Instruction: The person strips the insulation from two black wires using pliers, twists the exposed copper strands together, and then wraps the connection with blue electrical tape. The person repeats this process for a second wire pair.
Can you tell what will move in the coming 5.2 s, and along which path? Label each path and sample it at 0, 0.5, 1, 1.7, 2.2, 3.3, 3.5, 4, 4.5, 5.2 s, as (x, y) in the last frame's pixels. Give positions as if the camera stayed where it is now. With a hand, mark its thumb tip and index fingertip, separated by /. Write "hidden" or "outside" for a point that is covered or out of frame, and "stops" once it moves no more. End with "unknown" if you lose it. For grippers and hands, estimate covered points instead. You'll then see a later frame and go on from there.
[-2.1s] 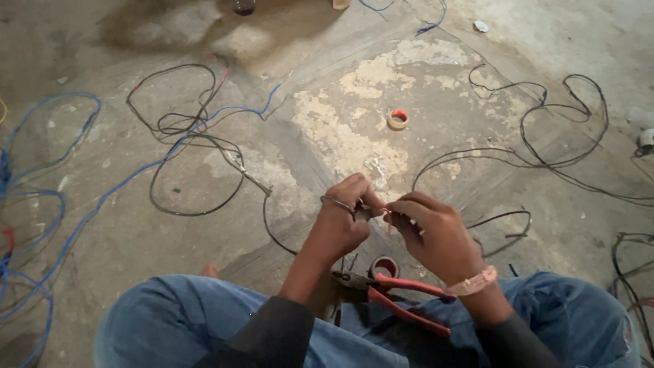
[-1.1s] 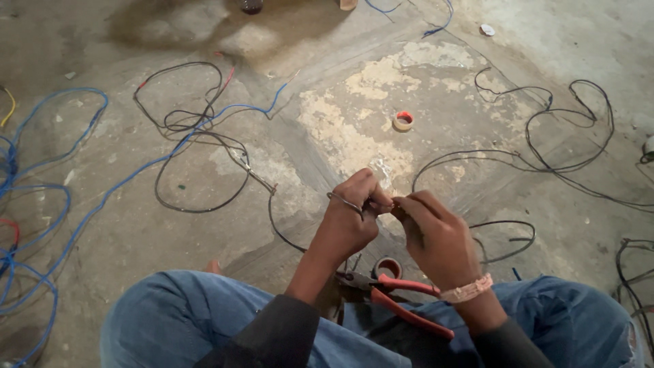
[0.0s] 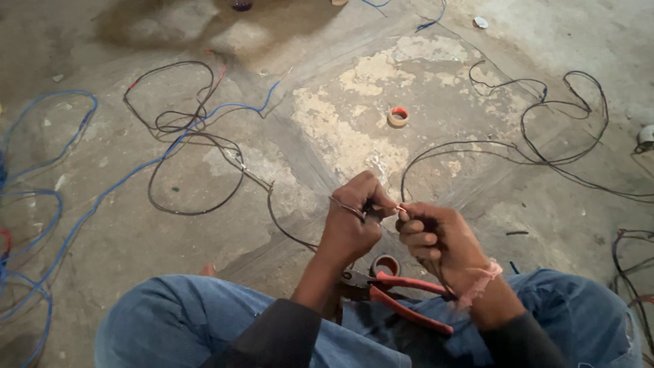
black wire with red-taped joints: (348, 208) (343, 202) (338, 206) (341, 203) (336, 198) (342, 197) (340, 194) (344, 196) stops
black two-strand wire: (411, 215) (403, 205) (402, 218) (404, 216) (394, 210) (397, 208) (393, 205) (399, 207) (405, 215) (406, 206)
left hand: (376, 210)/(383, 205) (381, 202)/(377, 202) (363, 206)/(369, 204) (370, 206)/(373, 201) (362, 201)/(367, 197) (361, 201)/(367, 195) (361, 203)/(368, 195) (366, 206)/(374, 200) (370, 198)/(377, 193) (372, 200)/(378, 194)
right hand: (408, 202)/(409, 215) (401, 211)/(400, 195) (401, 227)/(389, 216) (403, 203)/(394, 216) (386, 213)/(391, 194) (398, 219)/(389, 195) (390, 215)/(389, 197) (397, 206)/(400, 208) (417, 194)/(399, 207) (408, 202)/(399, 213)

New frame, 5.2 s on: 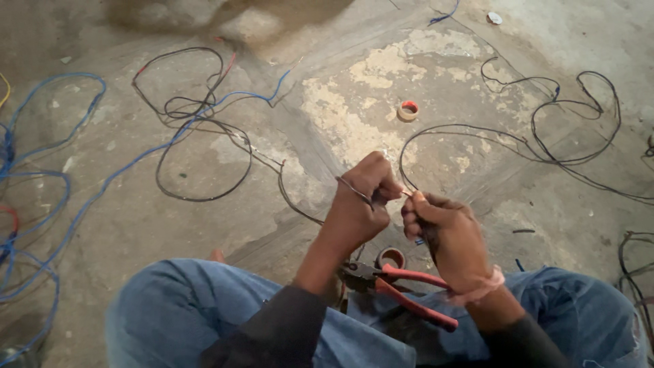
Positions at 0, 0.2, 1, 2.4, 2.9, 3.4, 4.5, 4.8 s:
black wire with red-taped joints: (357, 190) (362, 191) (359, 184) (365, 202) (363, 222) (360, 204) (369, 237) (349, 199)
black two-strand wire: (416, 200) (427, 201) (428, 188) (432, 190) (432, 189) (430, 203) (437, 205) (443, 203)
left hand: (382, 193)/(390, 187) (386, 195)/(394, 187) (398, 195)/(409, 189) (417, 201)/(404, 194) (411, 201)/(415, 195) (405, 200)/(407, 179) (409, 212)/(416, 204) (395, 202)/(408, 181)
right hand: (419, 196)/(408, 207) (428, 198)/(433, 215) (431, 190)/(431, 185) (436, 187)/(434, 187) (433, 190)/(429, 209) (429, 196)/(418, 206) (432, 188)/(440, 214) (460, 178)/(432, 187)

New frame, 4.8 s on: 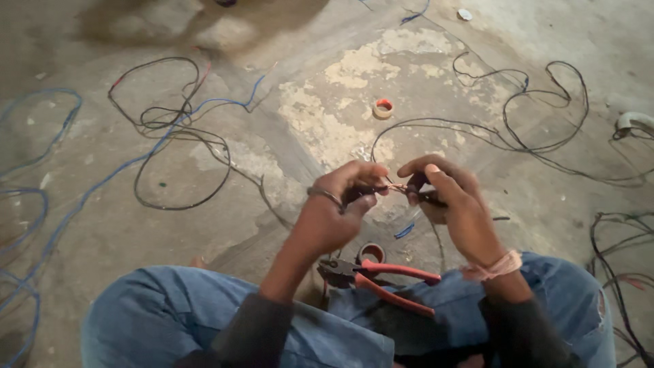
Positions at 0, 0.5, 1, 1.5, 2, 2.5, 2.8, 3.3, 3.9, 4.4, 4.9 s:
black wire with red-taped joints: (328, 195) (333, 195) (326, 204) (340, 229) (325, 200) (337, 208) (320, 230) (315, 213) (312, 234) (321, 200) (325, 229)
black two-strand wire: (419, 195) (399, 200) (400, 197) (396, 197) (388, 197) (407, 190) (397, 201) (384, 196) (396, 198) (401, 202) (394, 198)
left hand: (373, 197)/(384, 175) (386, 218)/(385, 215) (377, 220)/(388, 210) (369, 226)/(371, 213) (378, 207)/(370, 233) (387, 205)/(384, 210) (364, 213)/(364, 201) (362, 203)/(352, 198) (374, 209)/(369, 206) (375, 200)/(387, 223) (370, 211)/(371, 203)
right hand: (434, 170)/(408, 180) (400, 202)/(397, 197) (402, 195)/(400, 192) (397, 198)/(395, 201) (384, 200)/(384, 196) (405, 189)/(399, 197) (403, 186)/(401, 212) (384, 199)/(378, 192) (399, 191)/(403, 217) (405, 195)/(407, 216) (401, 187)/(417, 214)

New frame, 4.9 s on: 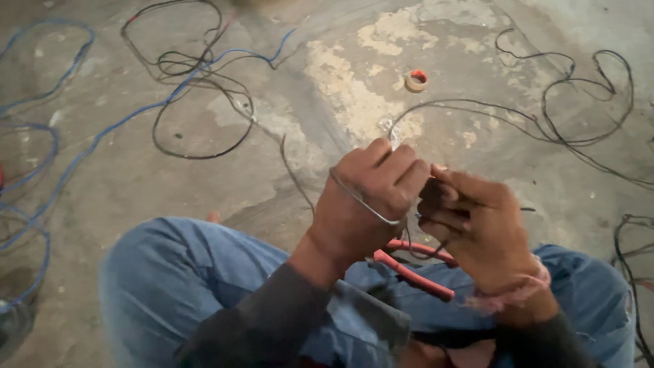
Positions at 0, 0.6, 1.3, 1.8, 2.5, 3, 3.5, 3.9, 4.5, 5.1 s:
black wire with red-taped joints: (360, 200) (355, 180) (332, 171) (326, 159) (338, 173) (338, 187) (342, 175) (333, 169) (342, 174) (359, 183)
black two-strand wire: (433, 176) (438, 162) (420, 147) (413, 124) (435, 170) (430, 166) (441, 180) (436, 169) (423, 165) (424, 190)
blue electrical tape roll: (395, 233) (395, 233) (387, 237) (380, 190) (395, 187) (394, 188) (393, 165) (392, 166) (388, 172) (402, 193)
left hand: (411, 186)/(414, 178) (373, 196)/(394, 166) (362, 158)/(364, 138) (369, 166)/(371, 142) (383, 180)/(387, 140) (380, 168)/(372, 149) (374, 173)/(388, 151) (371, 171)/(383, 131) (368, 164)/(368, 155) (386, 185)/(383, 166)
right hand: (443, 165)/(457, 195) (448, 159)/(455, 145) (384, 241)/(405, 234) (380, 193)/(395, 186) (386, 196)/(397, 187) (386, 206)/(405, 205) (403, 184)/(398, 171) (396, 187)/(396, 176) (407, 180)/(391, 187) (405, 198)/(400, 193)

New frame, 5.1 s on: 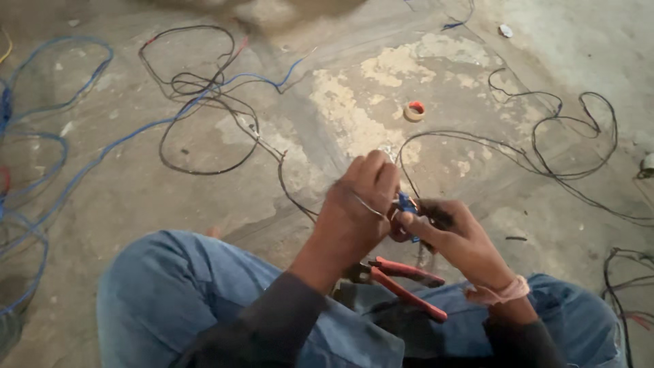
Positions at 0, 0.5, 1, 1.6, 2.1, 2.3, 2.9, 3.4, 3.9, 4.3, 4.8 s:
black wire with red-taped joints: (366, 204) (356, 195) (351, 188) (356, 195) (345, 182) (345, 174) (347, 187) (349, 185) (349, 191) (341, 183) (348, 189)
black two-strand wire: (427, 213) (427, 191) (441, 195) (451, 204) (438, 186) (444, 191) (433, 190) (480, 173) (438, 179) (473, 172) (439, 178)
blue electrical tape roll: (406, 215) (439, 230) (422, 202) (417, 203) (404, 202) (421, 210) (411, 211) (444, 191) (425, 206) (442, 200) (419, 197)
left hand: (391, 207)/(389, 189) (396, 189)/(390, 186) (394, 186)/(387, 179) (406, 206)/(409, 185) (388, 190)/(380, 188) (382, 197)/(380, 190) (393, 191)/(387, 193) (401, 202)/(393, 196) (407, 187)/(402, 185) (396, 198)/(386, 199) (408, 204)/(395, 188)
right hand: (408, 220)/(403, 215) (410, 212)/(432, 208) (427, 216)/(419, 202) (408, 219)/(412, 204) (413, 206)/(408, 208) (436, 211)/(420, 215) (416, 208)/(443, 190) (465, 215)/(449, 184) (428, 202)/(454, 183) (452, 224)/(439, 198) (422, 210)/(454, 186)

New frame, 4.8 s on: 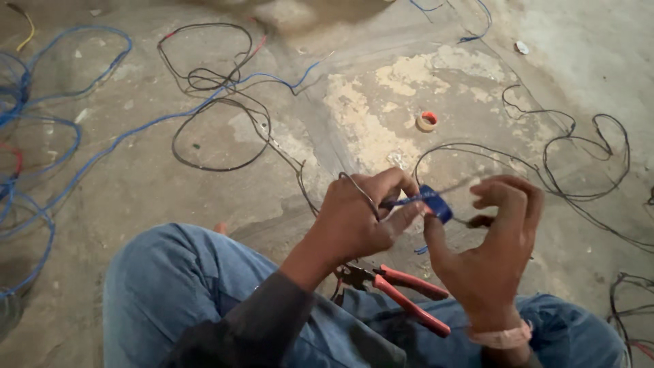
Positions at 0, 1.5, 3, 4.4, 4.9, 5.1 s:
black wire with red-taped joints: (362, 191) (398, 194) (335, 226) (319, 212) stops
black two-strand wire: (455, 187) (456, 214) (445, 225) (451, 205) (427, 208) (424, 210)
blue electrical tape roll: (433, 204) (440, 219) (433, 255) (426, 237) (406, 212) (393, 201)
left hand: (421, 211)/(409, 194) (407, 210)/(420, 149) (418, 210)/(407, 218) (438, 216)/(434, 207) (426, 190)/(421, 225) (414, 183)/(397, 219)
right hand: (435, 218)/(470, 197) (448, 212)/(452, 221) (448, 221)/(446, 217) (454, 200)/(451, 199) (423, 223)/(420, 224) (415, 224)/(417, 228)

